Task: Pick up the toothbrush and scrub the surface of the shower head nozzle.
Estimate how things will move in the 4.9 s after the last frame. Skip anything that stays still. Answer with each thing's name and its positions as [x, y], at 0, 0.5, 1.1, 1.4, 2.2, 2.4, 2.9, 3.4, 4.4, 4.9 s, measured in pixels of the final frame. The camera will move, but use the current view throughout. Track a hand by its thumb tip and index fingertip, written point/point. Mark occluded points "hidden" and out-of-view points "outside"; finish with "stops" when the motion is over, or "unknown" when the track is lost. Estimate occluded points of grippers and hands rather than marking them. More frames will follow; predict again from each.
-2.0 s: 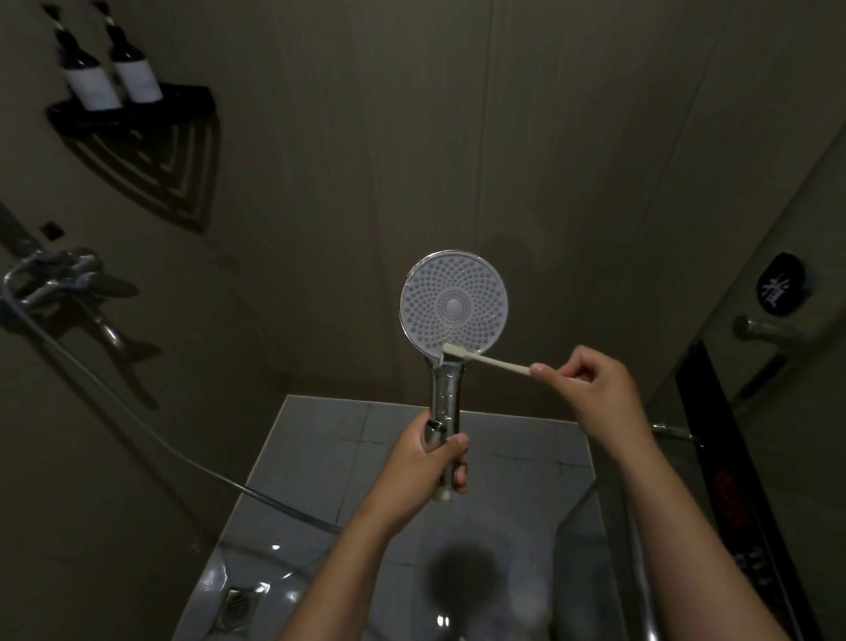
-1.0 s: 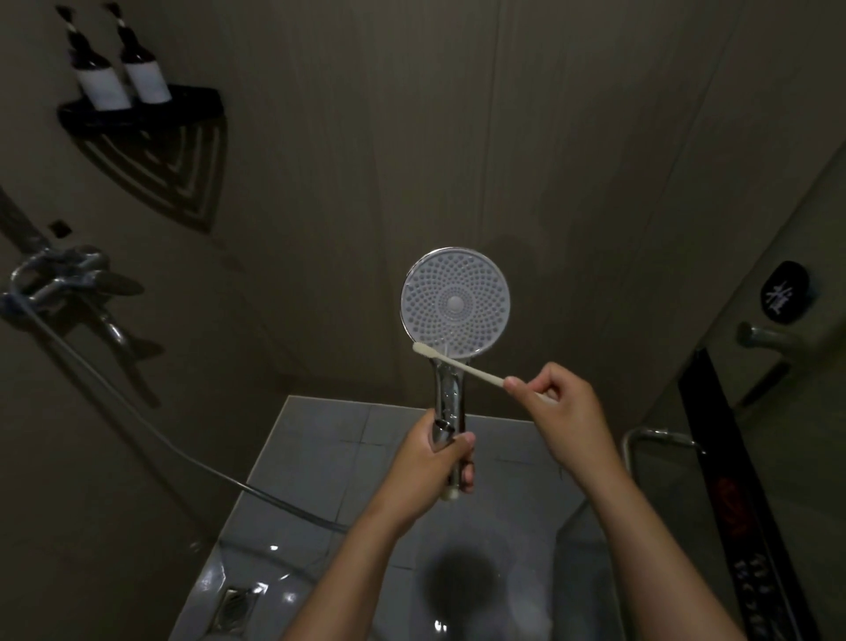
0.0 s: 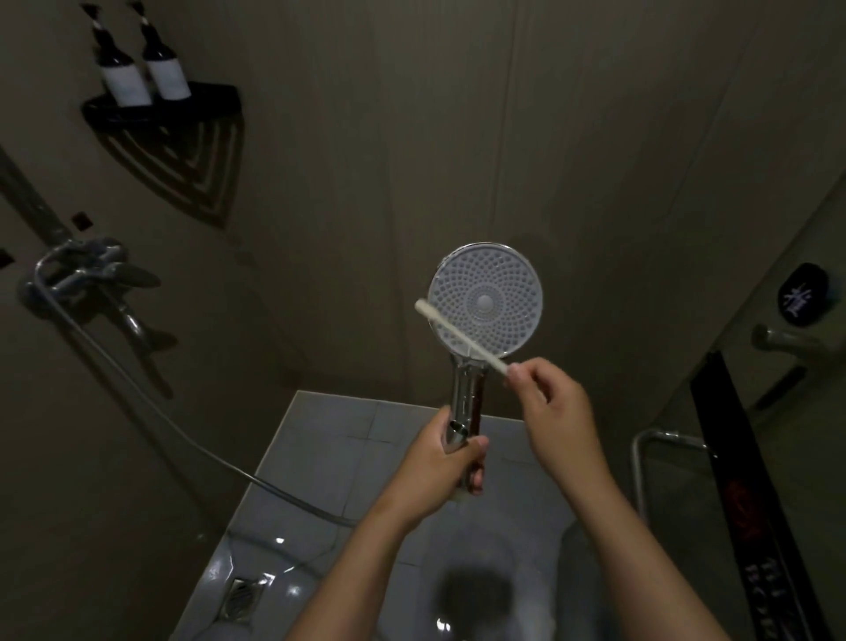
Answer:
chrome handheld shower head: [478, 332] [467, 332] [463, 336] [470, 340] [481, 343] [479, 348] [490, 342] [483, 339] [493, 340] [492, 344]
cream toothbrush: [477, 348] [481, 346] [509, 323] [465, 353] [506, 320] [495, 330] [548, 287] [541, 299] [526, 321] [580, 298]
left hand: [484, 439]/[474, 432] [482, 435]/[471, 428] [479, 438]/[466, 433] [488, 444]/[481, 432] [488, 449]/[480, 440] [486, 450]/[478, 441] [484, 443]/[478, 428] [461, 433]/[454, 426] [471, 432]/[462, 422] [484, 436]/[482, 423]
right hand: [509, 367]/[507, 393] [508, 371]/[505, 394] [531, 355]/[520, 375] [488, 381]/[484, 405] [524, 349]/[518, 372] [515, 355]/[513, 384] [576, 313]/[577, 353] [566, 316]/[573, 360] [560, 327]/[575, 371] [608, 310]/[605, 350]

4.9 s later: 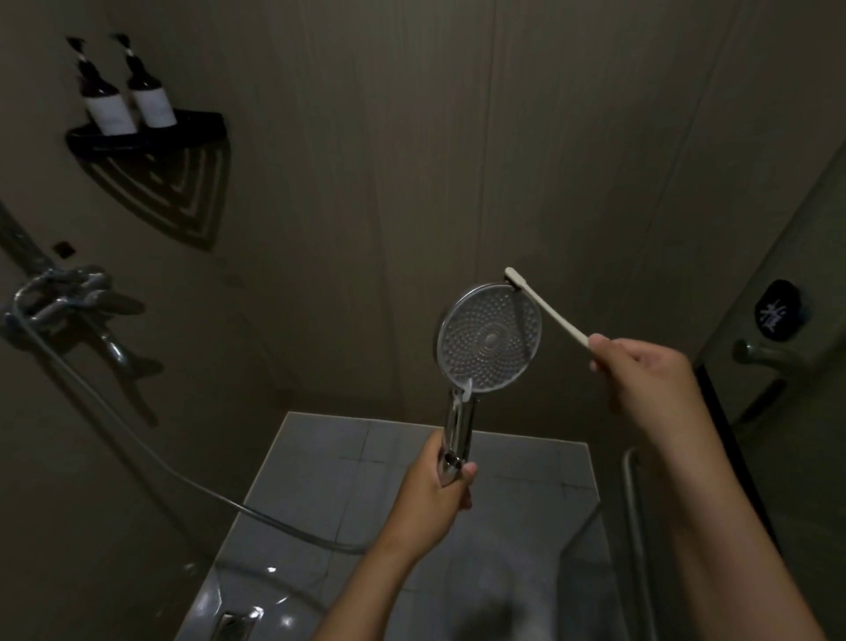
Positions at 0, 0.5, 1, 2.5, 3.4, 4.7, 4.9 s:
chrome handheld shower head: [478, 366] [441, 348] [440, 345] [394, 353] [399, 381] [370, 367] [352, 375]
cream toothbrush: [562, 321] [551, 328] [535, 328] [498, 386] [468, 452] [455, 424] [439, 412]
flexible metal shower hose: [241, 508] [242, 508] [242, 506] [232, 510] [213, 532] [235, 497] [238, 490]
left hand: [472, 461]/[471, 447] [467, 449]/[462, 442] [472, 445]/[472, 435] [437, 411]/[441, 421] [423, 425]/[429, 440] [392, 375]/[394, 388] [390, 377]/[389, 382]
right hand: [589, 333]/[588, 372] [578, 343]/[577, 384] [562, 347]/[562, 387] [532, 401]/[547, 437] [489, 443]/[539, 485] [483, 422]/[519, 466] [473, 416]/[501, 466]

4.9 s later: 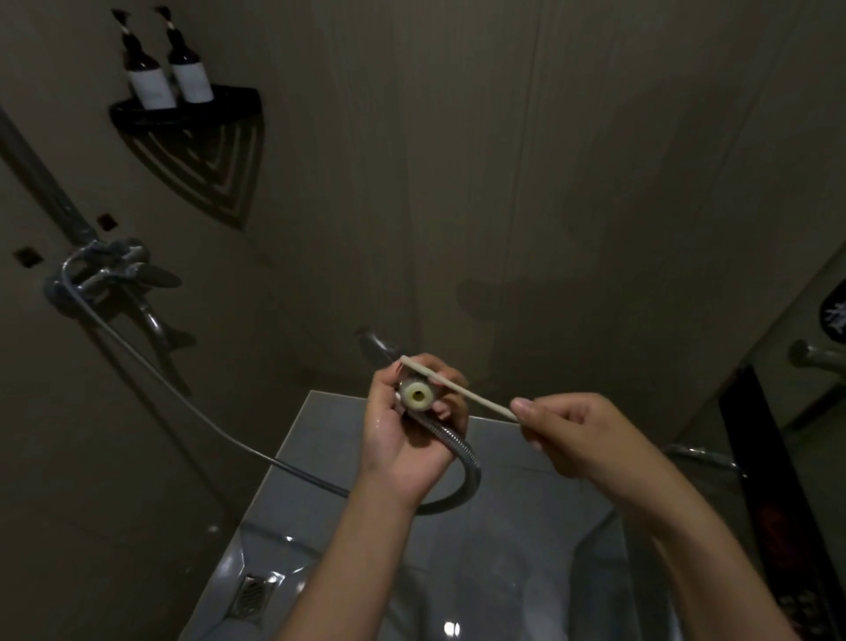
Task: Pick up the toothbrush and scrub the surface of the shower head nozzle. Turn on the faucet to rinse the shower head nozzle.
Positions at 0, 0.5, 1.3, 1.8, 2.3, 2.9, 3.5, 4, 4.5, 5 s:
chrome handheld shower head: [389, 355] [387, 359] [361, 403] [445, 364] [393, 369] [396, 371] [298, 388] [228, 361] [177, 373] [203, 345]
cream toothbrush: [476, 398] [489, 409] [496, 394] [487, 406] [495, 391] [479, 414] [436, 407] [326, 376] [255, 360] [238, 311]
flexible metal shower hose: [275, 463] [265, 480] [262, 474] [255, 488] [260, 476] [254, 487] [231, 473] [172, 447] [141, 410] [162, 373]
left hand: [427, 360]/[426, 365] [408, 360]/[411, 371] [417, 347]/[434, 356] [454, 363]/[451, 385] [446, 363]/[444, 383] [438, 370]/[437, 390] [357, 389]/[351, 407] [281, 410]/[281, 413] [223, 426]/[219, 421] [245, 385]/[244, 377]
right hand: [512, 405]/[539, 457] [525, 410]/[556, 461] [534, 403]/[548, 423] [536, 406]/[542, 410] [539, 403]/[561, 434] [521, 413]/[555, 451] [467, 411]/[491, 464] [347, 385]/[354, 418] [276, 364]/[280, 386] [254, 313]/[263, 325]

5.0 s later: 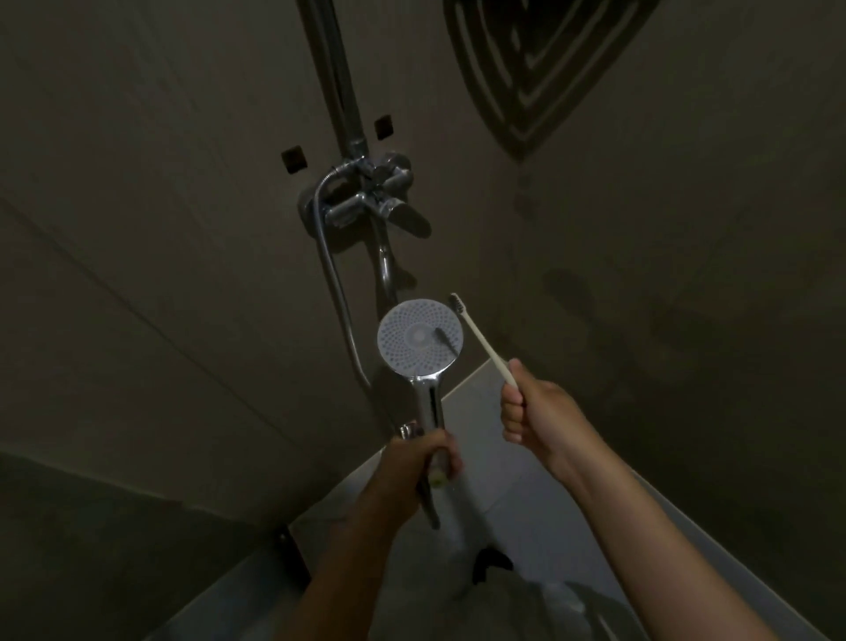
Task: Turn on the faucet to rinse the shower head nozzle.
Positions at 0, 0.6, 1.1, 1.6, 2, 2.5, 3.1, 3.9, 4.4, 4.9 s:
chrome handheld shower head: [423, 362] [417, 365] [405, 345] [403, 337] [400, 337] [395, 338] [411, 325] [389, 327] [406, 365] [393, 345]
cream toothbrush: [489, 349] [464, 258] [448, 239] [450, 239] [450, 240] [469, 257] [465, 334] [461, 350] [458, 356] [463, 359]
flexible metal shower hose: [365, 382] [369, 346] [344, 338] [354, 335] [347, 336] [347, 339] [348, 336] [340, 344] [361, 350] [341, 355]
left hand: [450, 446]/[454, 445] [438, 416]/[439, 418] [425, 394]/[423, 394] [420, 390]/[419, 389] [417, 390]/[417, 391] [409, 391]/[410, 394] [423, 377]/[419, 381] [402, 379]/[400, 385] [386, 424]/[382, 410] [383, 395]/[376, 388]
right hand: [509, 359]/[517, 397] [458, 271]/[444, 269] [439, 243]/[425, 230] [449, 249]/[435, 245] [449, 250]/[435, 246] [468, 263]/[450, 253] [474, 345]/[462, 354] [472, 363]/[458, 375] [470, 370]/[454, 382] [473, 374]/[460, 383]

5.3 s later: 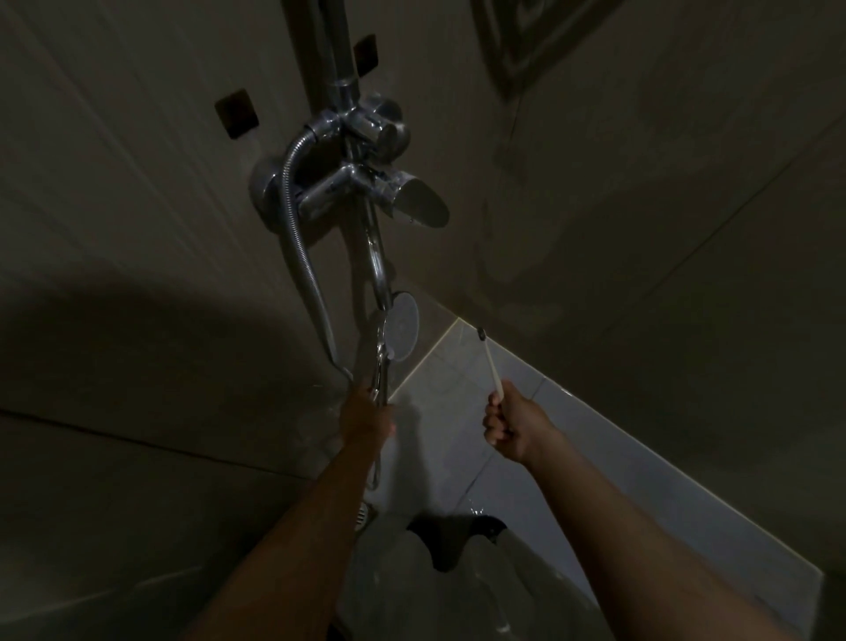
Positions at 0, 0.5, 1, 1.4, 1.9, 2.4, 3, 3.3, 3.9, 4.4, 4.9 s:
chrome handheld shower head: [394, 344] [400, 330] [390, 354] [390, 357] [396, 355] [409, 352] [390, 337] [388, 352] [386, 337] [377, 362] [401, 348]
cream toothbrush: [493, 367] [494, 367] [484, 360] [410, 331] [427, 306] [414, 336] [438, 338] [470, 331] [486, 338] [480, 325] [501, 277]
flexible metal shower hose: [328, 371] [332, 363] [338, 365] [331, 374] [332, 367] [333, 370] [331, 364] [333, 363] [328, 365] [341, 352] [326, 372]
right hand: [502, 381]/[497, 401] [504, 379]/[497, 400] [497, 373]/[483, 396] [430, 336]/[427, 358] [442, 315]/[435, 337] [436, 339]/[434, 356] [466, 351]/[463, 365] [489, 350]/[483, 364] [501, 358]/[498, 373] [486, 346]/[483, 363] [504, 298]/[487, 314]

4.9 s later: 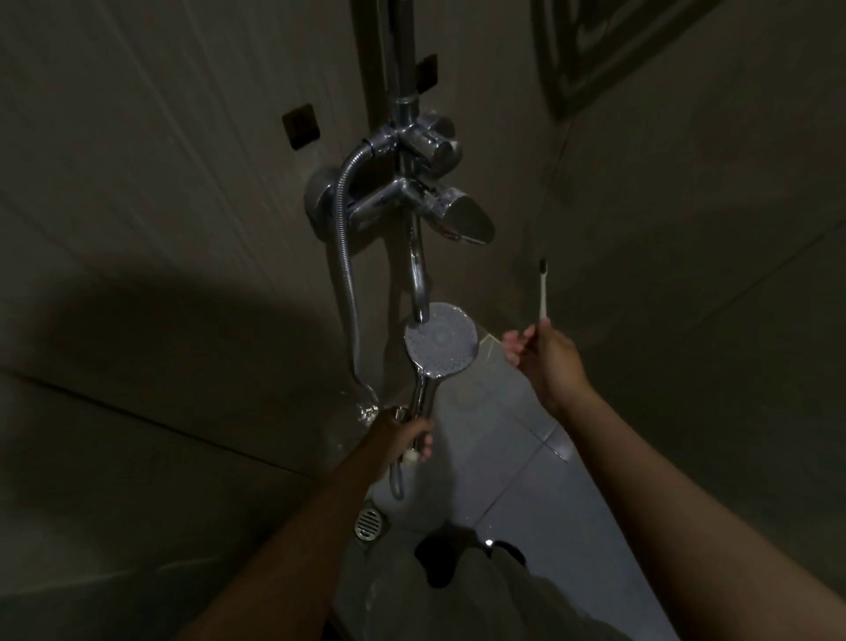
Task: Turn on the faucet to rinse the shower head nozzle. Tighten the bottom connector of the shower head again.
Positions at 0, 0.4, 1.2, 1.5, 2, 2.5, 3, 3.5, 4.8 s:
chrome handheld shower head: [434, 362] [424, 363] [423, 361] [467, 351] [613, 266] outside outside hidden hidden
cream toothbrush: [543, 299] [548, 250] [540, 267] [577, 328] [605, 388] [815, 551] outside outside hidden
flexible metal shower hose: [358, 379] [375, 373] [362, 371] [365, 370] [387, 386] [497, 489] outside outside hidden
left hand: [431, 423]/[432, 432] [428, 428]/[427, 440] [424, 418]/[419, 422] [455, 417]/[457, 420] [591, 358]/[577, 341] outside outside unknown
right hand: [545, 320]/[526, 335] [544, 250]/[531, 260] [526, 272]/[502, 269] [557, 334]/[561, 314] [570, 397]/[569, 388] [825, 495]/[785, 487] outside outside unknown

